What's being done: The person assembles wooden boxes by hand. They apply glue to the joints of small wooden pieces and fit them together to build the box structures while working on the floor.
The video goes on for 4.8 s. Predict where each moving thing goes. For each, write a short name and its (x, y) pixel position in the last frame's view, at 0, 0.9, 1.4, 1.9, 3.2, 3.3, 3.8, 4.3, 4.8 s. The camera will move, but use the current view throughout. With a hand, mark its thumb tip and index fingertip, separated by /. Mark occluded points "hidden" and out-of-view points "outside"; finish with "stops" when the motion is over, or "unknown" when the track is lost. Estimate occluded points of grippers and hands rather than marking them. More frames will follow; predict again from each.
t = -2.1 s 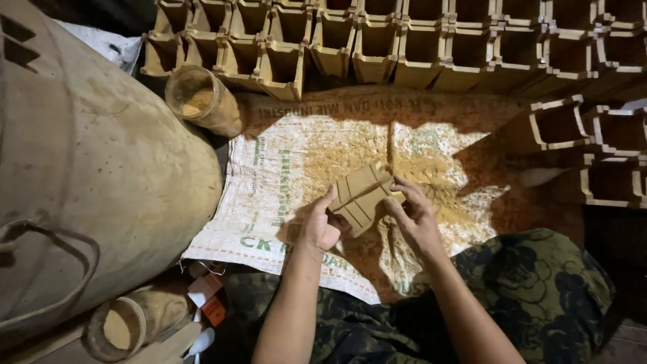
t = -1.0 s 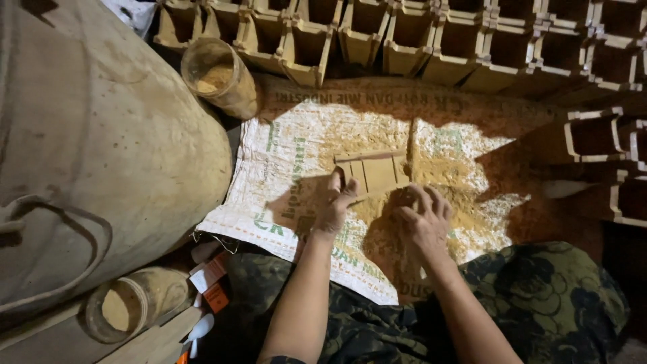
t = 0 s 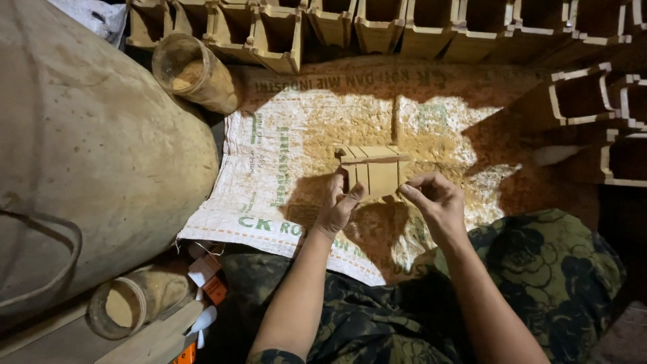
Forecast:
left hand: (356, 191)/(344, 171) (353, 186)/(348, 169) (360, 186)/(356, 166) (356, 184)/(354, 169) (346, 178)/(350, 166) (345, 177)/(349, 164) (349, 178)/(352, 164) (348, 176)/(354, 169) (337, 176)/(350, 164)
right hand: (400, 189)/(407, 182) (407, 190)/(411, 181) (400, 192)/(412, 183) (403, 190)/(410, 180) (419, 203)/(413, 201) (414, 205)/(415, 202) (411, 185)/(410, 188) (392, 195)/(395, 181) (378, 202)/(379, 186)

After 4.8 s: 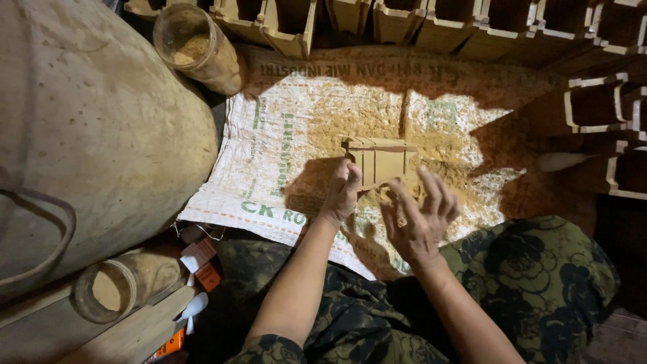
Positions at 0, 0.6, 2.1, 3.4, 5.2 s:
small grooved wooden box: (379, 163) (374, 159) (346, 160) (380, 170) (334, 181)
left hand: (345, 168)/(357, 156) (344, 157)/(349, 146) (326, 172)/(331, 157) (342, 175)/(352, 160) (297, 182)/(301, 203)
right hand: (386, 197)/(390, 180) (406, 187)/(418, 164) (434, 172)/(435, 165) (390, 187)/(390, 192) outside

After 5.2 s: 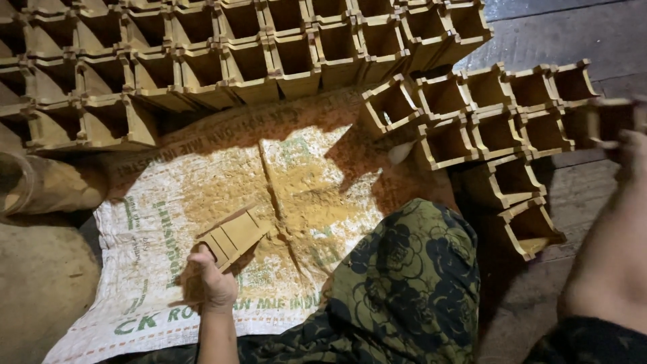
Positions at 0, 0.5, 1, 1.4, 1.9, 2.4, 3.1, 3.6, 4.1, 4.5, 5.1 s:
small grooved wooden box: (233, 238) (234, 238) (249, 228) (258, 223) (252, 228) (254, 226) (262, 226) (263, 226) (266, 226) (258, 233) (252, 237)
small white glue bottle: (400, 153) (400, 153) (400, 153) (389, 163) (353, 243) stops
open tapered wooden box: (391, 104) (391, 104) (391, 104) (391, 104) (391, 104) (391, 104) (391, 104) (403, 103) (364, 100) (339, 112) (339, 112)
open tapered wooden box: (443, 96) (443, 96) (443, 96) (443, 96) (443, 96) (443, 96) (443, 96) (443, 96) (443, 96) (457, 106) (389, 104)
open tapered wooden box: (448, 143) (448, 143) (448, 143) (448, 143) (448, 143) (448, 143) (448, 143) (448, 143) (448, 143) (476, 150) (407, 151)
open tapered wooden box: (613, 121) (590, 137) stops
open tapered wooden box: (513, 178) (513, 178) (513, 178) (513, 178) (513, 178) (545, 175) (412, 151) (410, 154) (368, 158) (346, 162) (346, 162)
left hand: (191, 256)/(209, 272) (193, 256)/(219, 249) (218, 244)/(233, 242) (229, 241)/(245, 237) (217, 243)/(230, 241) (218, 244)/(231, 251) (228, 245)/(238, 223) (228, 246)/(237, 228) (231, 250)/(238, 231) (221, 251)/(231, 264) (213, 255)/(233, 243)
right hand: (614, 130)/(626, 122) (611, 136)/(620, 129) (415, 159)/(415, 156) (415, 169)/(413, 170) (421, 200)/(428, 207) (540, 206)/(551, 201) (411, 163)/(428, 168) (421, 137)/(412, 118) (388, 118)/(383, 118) (474, 135)/(452, 103) (440, 121)/(414, 105)

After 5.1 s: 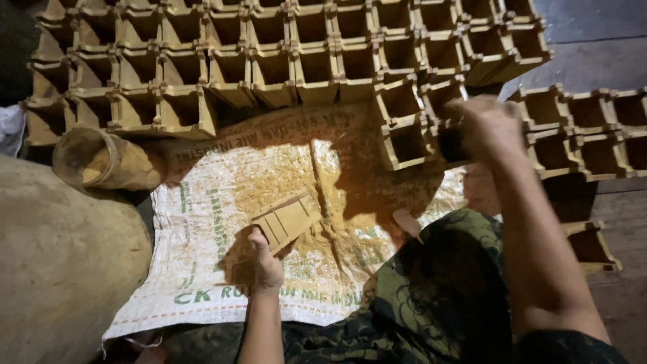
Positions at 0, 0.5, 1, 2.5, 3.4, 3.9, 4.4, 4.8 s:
small grooved wooden box: (286, 221) (285, 223) (284, 225) (271, 227) (271, 217) (271, 215) (273, 209) (279, 206)
open tapered wooden box: (543, 107) (539, 104) (493, 91) stops
open tapered wooden box: (553, 153) (548, 150) (501, 134) stops
open tapered wooden box: (587, 112) (587, 112) (589, 113) (535, 89) stops
open tapered wooden box: (600, 156) (600, 156) (599, 156) (546, 130) stops
open tapered wooden box: (631, 109) (631, 109) hidden hidden (351, 108) (359, 103) stops
open tapered wooden box: (638, 152) (638, 152) hidden hidden (363, 156) (370, 145) stops
left hand: (251, 234)/(267, 226) (254, 235)/(262, 234) (251, 240)/(261, 224) (211, 270)/(215, 266) (237, 230)/(247, 226) (235, 224)/(241, 240) (238, 221)/(247, 226) (242, 217)/(250, 207)
right hand: (477, 126)/(452, 109) (537, 133)/(530, 129) (566, 123)/(567, 102) unknown

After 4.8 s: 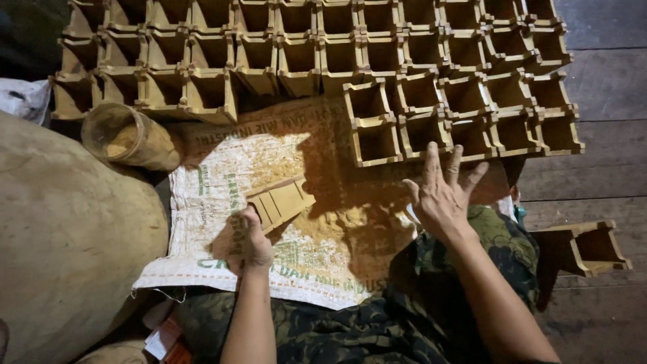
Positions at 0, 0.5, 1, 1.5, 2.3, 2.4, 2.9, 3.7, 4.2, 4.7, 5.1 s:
small grooved wooden box: (279, 202) (289, 203) (285, 191) (281, 205) (288, 197) (286, 195) (287, 197) (312, 205) (319, 208) (324, 209) (325, 208)
left hand: (242, 211)/(250, 202) (224, 220)/(240, 207) (256, 200)/(273, 194) (251, 211)/(267, 195) (255, 200)/(271, 210) (258, 198)/(273, 202) (253, 202)/(266, 186) (275, 215)/(293, 193) (287, 213)/(308, 197) stops
right hand: (409, 175)/(434, 142) (383, 187)/(393, 155) (419, 222)/(427, 205) (422, 227)/(423, 209) (347, 237)/(339, 214) (344, 238)/(338, 219) (355, 218)/(350, 209) (329, 223)/(329, 223) (320, 225)/(332, 196) (320, 232)/(332, 190) (315, 226)/(334, 190)

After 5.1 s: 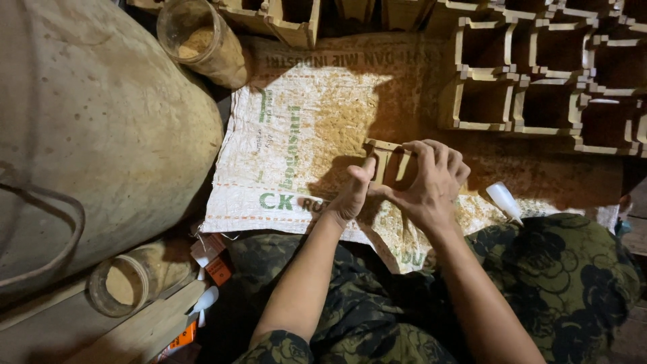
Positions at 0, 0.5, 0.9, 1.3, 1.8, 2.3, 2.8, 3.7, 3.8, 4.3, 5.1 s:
small grooved wooden box: (392, 167) (394, 168) (379, 153) (381, 154) (388, 158) (387, 160) (384, 157) (382, 159) (383, 159) (389, 164) (389, 167)
left hand: (355, 160)/(375, 152) (360, 157)/(377, 150) (335, 163)/(350, 150) (329, 156)/(355, 142) (343, 164)/(361, 148) (343, 168)/(359, 149) (336, 164)/(355, 145) (334, 149)/(353, 142) (331, 152)/(353, 145) (345, 151)/(370, 141) (361, 147)/(384, 141)
right hand: (377, 184)/(409, 149) (404, 166)/(425, 144) (424, 190)/(423, 188) (426, 180)/(428, 177) (415, 176)/(426, 168) (410, 178)/(423, 164) (415, 182)/(440, 152) (382, 195)/(380, 176) (382, 196)/(381, 177) (391, 182)/(410, 144) (385, 174)/(405, 138)

